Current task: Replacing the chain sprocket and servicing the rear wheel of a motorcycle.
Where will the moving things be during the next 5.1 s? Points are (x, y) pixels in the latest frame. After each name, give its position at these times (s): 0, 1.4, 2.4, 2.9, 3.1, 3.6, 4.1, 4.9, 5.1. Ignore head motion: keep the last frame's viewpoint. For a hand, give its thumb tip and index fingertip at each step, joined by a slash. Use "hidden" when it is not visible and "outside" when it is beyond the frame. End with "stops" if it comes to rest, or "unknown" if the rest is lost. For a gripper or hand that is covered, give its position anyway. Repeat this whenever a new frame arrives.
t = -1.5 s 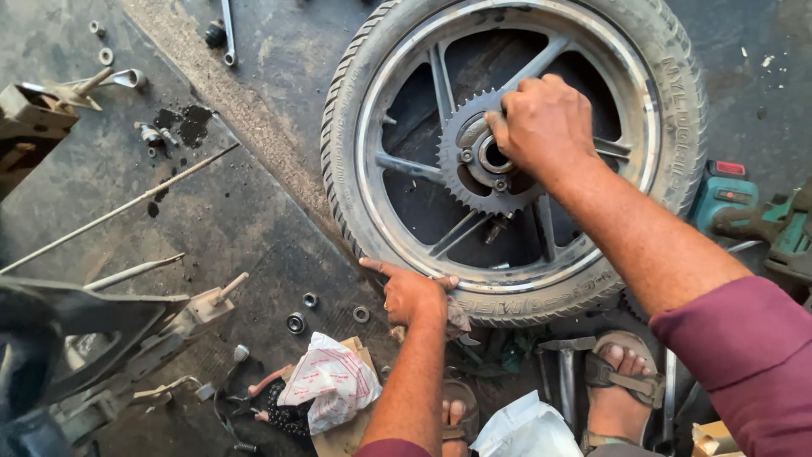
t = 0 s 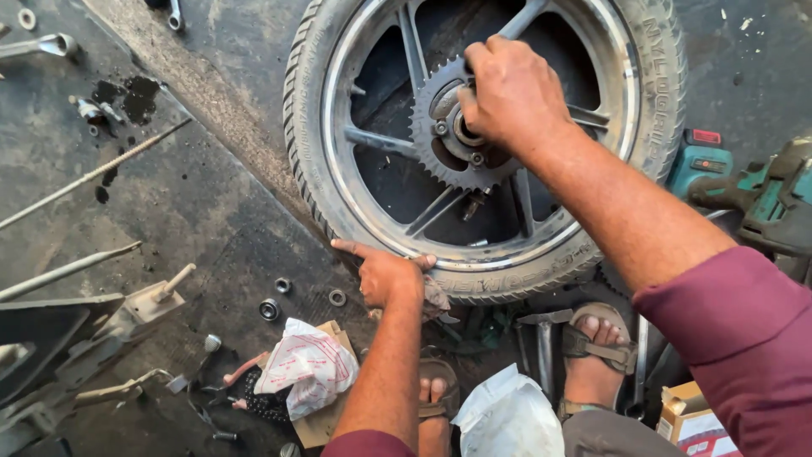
motorcycle rear wheel with sprocket: (482, 117) (495, 132) hidden hidden hidden hidden hidden (602, 123) (591, 80)
dirty red-striped rag: (429, 301) (414, 316) outside outside outside outside outside (471, 307) (467, 296)
left hand: (431, 261)/(325, 246) (457, 286)/(387, 261) outside outside outside outside outside (551, 313)/(503, 221) (553, 306)/(501, 218)
right hand: (463, 91)/(480, 69) (659, 351)/(657, 295) outside outside outside outside outside (806, 195)/outside outside

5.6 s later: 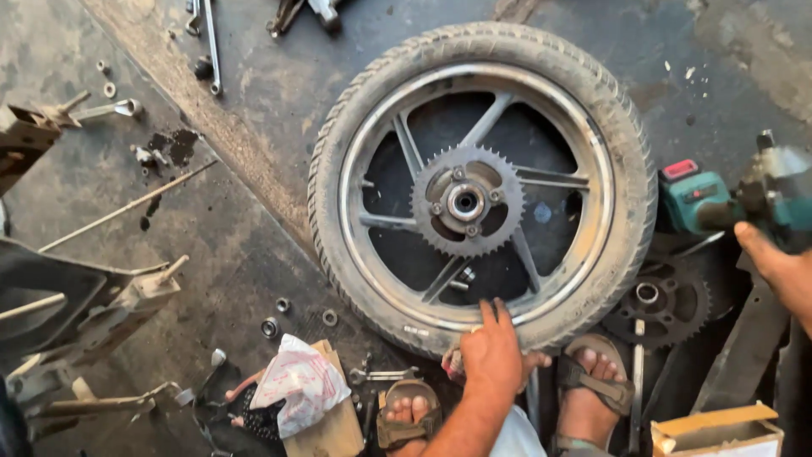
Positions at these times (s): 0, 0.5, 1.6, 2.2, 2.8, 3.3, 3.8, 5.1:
dirty red-striped rag: (455, 363) (417, 341) (426, 395) (454, 385) (487, 421) (488, 432) stops
teal cordless impact wrench: (742, 197) (750, 195) (750, 195) (750, 195) (750, 195) (795, 252) (666, 349) (558, 190)
short steel socket: (467, 274) (467, 274) (467, 274) (533, 282) (543, 376) (546, 316) (561, 299) hidden
left hand: (547, 366)/(491, 300) (466, 306)/(460, 305) (442, 320)/(410, 321) (471, 314)/(446, 304) (541, 397)/(529, 373) (547, 338)/(543, 311) (550, 322)/(555, 302) (488, 220)/(496, 182)
right hand: (741, 229)/(750, 228) (707, 239)/(747, 215) (433, 312)/(452, 299) (522, 303)/(530, 286) (709, 267)/(771, 253) (768, 281)/(772, 263) (634, 370)/(629, 349) (550, 219)/(561, 211)

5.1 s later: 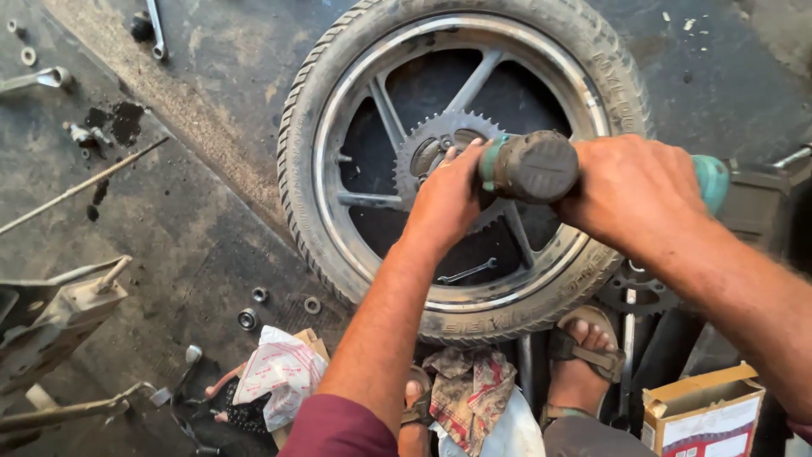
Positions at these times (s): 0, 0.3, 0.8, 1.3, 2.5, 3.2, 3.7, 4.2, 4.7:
teal cordless impact wrench: (584, 171) (568, 162) (559, 159) (547, 146) (527, 146) (505, 102) (511, 96) (516, 92) (496, 108)
left hand: (481, 186)/(491, 143) (471, 182)/(485, 148) (468, 187)/(469, 137) (466, 188)/(467, 132) (479, 181)/(474, 144) (439, 147)/(449, 112) (468, 196)/(399, 149) (467, 195)/(397, 149) (468, 201)/(401, 155)
right hand: (558, 193)/(570, 183) (550, 185)/(562, 180) (547, 179)/(544, 167) (541, 170)/(543, 153) (542, 139)/(535, 129) (649, 125)/(635, 102) unknown

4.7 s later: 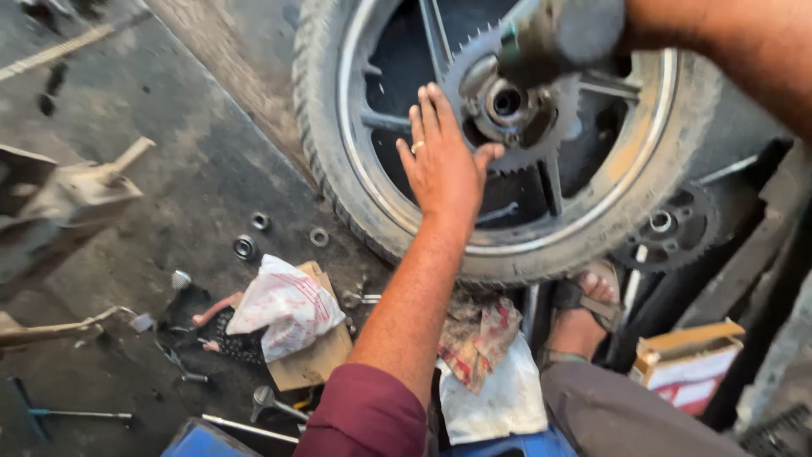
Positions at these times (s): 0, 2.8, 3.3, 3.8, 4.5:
teal cordless impact wrench: (568, 34) hidden hidden (602, 130) (577, 148)
left hand: (502, 149)/(430, 83) (484, 134)/(435, 72) (491, 136)/(441, 72) (515, 163)/(517, 126) (498, 183)/(471, 118)

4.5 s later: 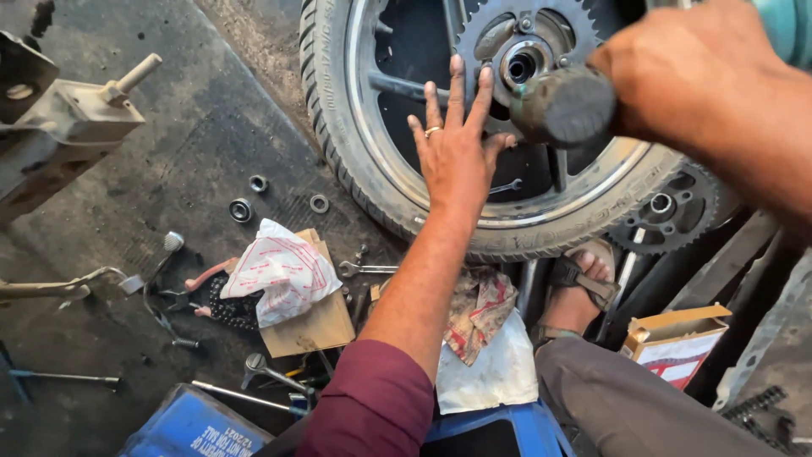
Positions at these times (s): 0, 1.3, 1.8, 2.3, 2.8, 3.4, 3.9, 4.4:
teal cordless impact wrench: (596, 91) (584, 86) (612, 97) (726, 93) outside outside stops
short steel socket: hidden hidden hidden (518, 79) (539, 165) (656, 199) hidden hidden
left hand: (509, 140)/(490, 66) (508, 136)/(490, 64) (517, 139)/(501, 65) (518, 116)/(508, 50) (576, 167)/(551, 165) (658, 213)/(630, 205) (653, 270)/(649, 221) (566, 282)/(548, 258)
right hand: (617, 112)/(615, 93) (600, 111)/(609, 85) (645, 89)/(617, 72) unknown

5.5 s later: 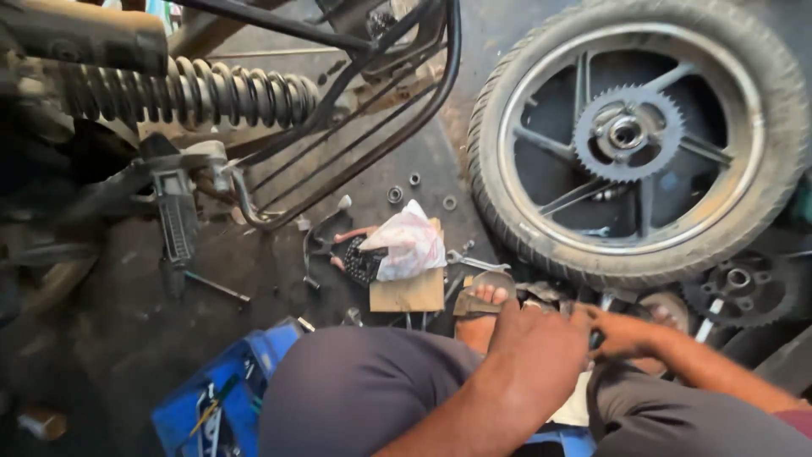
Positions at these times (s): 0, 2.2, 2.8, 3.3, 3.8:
dirty red-striped rag: (548, 305) hidden (596, 284) (540, 302) (666, 414)
pink-handled pliers: (337, 249) (349, 243) (334, 239) (261, 243) (425, 339)
left hand: (587, 360)/(575, 317) (387, 263)/(384, 268) (367, 249)/(373, 264) (303, 268)/(317, 285) (422, 350)/(420, 314)

